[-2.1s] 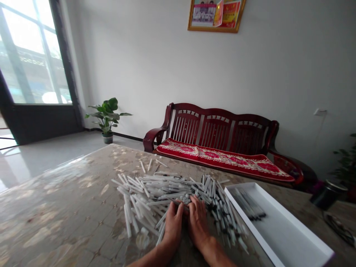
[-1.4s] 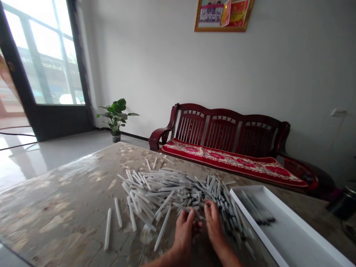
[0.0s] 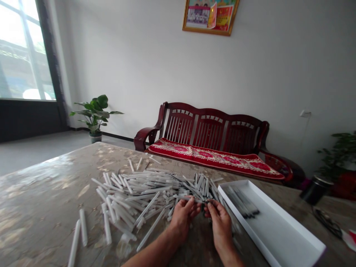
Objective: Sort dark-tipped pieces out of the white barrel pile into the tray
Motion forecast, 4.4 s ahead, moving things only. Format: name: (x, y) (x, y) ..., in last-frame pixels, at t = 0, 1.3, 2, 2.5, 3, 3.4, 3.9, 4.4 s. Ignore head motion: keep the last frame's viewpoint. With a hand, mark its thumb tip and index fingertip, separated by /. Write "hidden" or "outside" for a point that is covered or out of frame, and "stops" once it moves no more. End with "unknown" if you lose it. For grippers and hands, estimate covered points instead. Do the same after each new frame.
translucent pen with dark tip: (197, 202) (197, 200) (196, 200) (197, 201) (196, 201) (201, 202) (202, 211) (195, 202)
left hand: (194, 197)/(191, 200) (198, 199)/(195, 199) (199, 199)/(196, 199) (200, 200)/(197, 201) (200, 200)/(197, 201) (203, 202)/(201, 203) (202, 207)/(200, 219) (198, 200)/(193, 198)
right hand: (209, 203)/(207, 201) (207, 200)/(204, 206) (205, 204)/(203, 208) (208, 202)/(204, 208) (206, 202)/(204, 208) (213, 198)/(210, 212) (215, 199)/(213, 211) (212, 213)/(209, 210)

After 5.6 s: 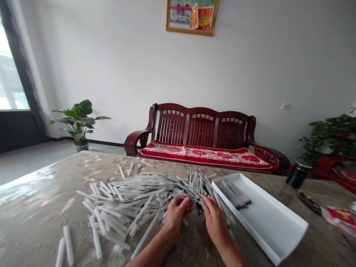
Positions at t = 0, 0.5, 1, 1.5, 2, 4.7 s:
left hand: (190, 198)/(187, 197) (190, 197)/(186, 197) (191, 198)/(188, 198) (193, 199)/(189, 199) (194, 200)/(191, 200) (197, 208)/(195, 209)
right hand: (206, 205)/(199, 197) (206, 199)/(207, 197) (204, 201)/(205, 200) (202, 201)/(202, 200) (201, 202)/(201, 201) unknown

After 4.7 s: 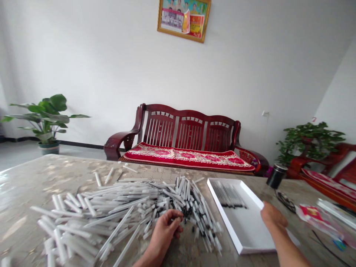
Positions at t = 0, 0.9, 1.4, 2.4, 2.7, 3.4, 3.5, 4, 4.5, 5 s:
translucent pen with dark tip: hidden hidden (190, 202) (178, 215) (173, 207) (170, 203) (170, 204) (177, 211) (184, 224) (170, 210)
left hand: (183, 218)/(181, 218) (174, 211)/(173, 210) (177, 211)/(178, 208) (168, 201)/(168, 205) (163, 197)/(163, 201) (158, 199)/(159, 200) (158, 199)/(158, 200) (167, 200)/(167, 203) (191, 223)/(191, 226) (172, 205)/(169, 208)

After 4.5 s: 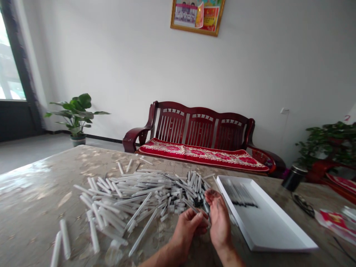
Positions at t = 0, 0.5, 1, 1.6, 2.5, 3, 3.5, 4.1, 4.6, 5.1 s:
translucent pen with dark tip: (197, 212) (184, 199) (185, 199) (188, 199) (190, 202) stops
left hand: (204, 211)/(204, 215) (186, 195)/(183, 197) (188, 197)/(185, 198) (189, 197)/(185, 198) (193, 201)/(189, 200) (192, 200)/(189, 200) (192, 199)/(188, 200) (192, 200)/(189, 201) stops
right hand: (217, 197)/(210, 192) (209, 215)/(205, 215) (204, 206)/(200, 205) (200, 201)/(198, 199) (203, 201)/(201, 211) (203, 202)/(200, 207) (201, 203)/(198, 207) (200, 203)/(199, 209) (201, 202)/(200, 212) (200, 202)/(201, 214)

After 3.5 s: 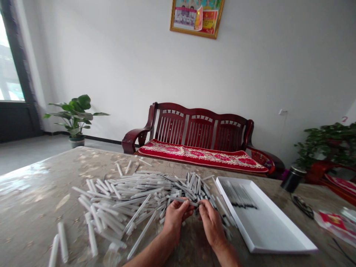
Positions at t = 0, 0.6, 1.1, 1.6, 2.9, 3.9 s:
right hand: (201, 205)/(197, 209) (200, 205)/(198, 211) (200, 204)/(199, 214) (200, 204)/(201, 216) (234, 218)/(226, 218) (205, 207)/(199, 202)

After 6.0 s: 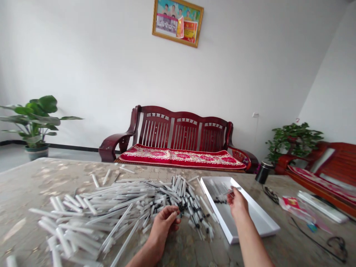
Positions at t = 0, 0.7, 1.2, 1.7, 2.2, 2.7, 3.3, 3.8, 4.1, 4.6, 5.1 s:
translucent pen barrel: hidden hidden hidden hidden hidden hidden hidden hidden (200, 202) (173, 212) (161, 208)
left hand: (180, 212)/(177, 211) (179, 211)/(177, 212) (179, 210)/(177, 211) (173, 210)/(173, 208) (173, 210)/(172, 208) (173, 211)/(174, 209) (175, 209)/(174, 207) (177, 211)/(176, 210) (178, 211)/(176, 211) (164, 202)/(169, 208) (163, 200)/(160, 203)
right hand: (232, 183)/(231, 188) (226, 184)/(227, 187) (227, 186)/(226, 189) (201, 199)/(198, 200) (195, 204)/(191, 200) (202, 208)/(195, 204) (188, 213)/(181, 214) (210, 210)/(206, 210) (203, 207)/(201, 201) (184, 218)/(181, 217) (191, 225)/(185, 226)

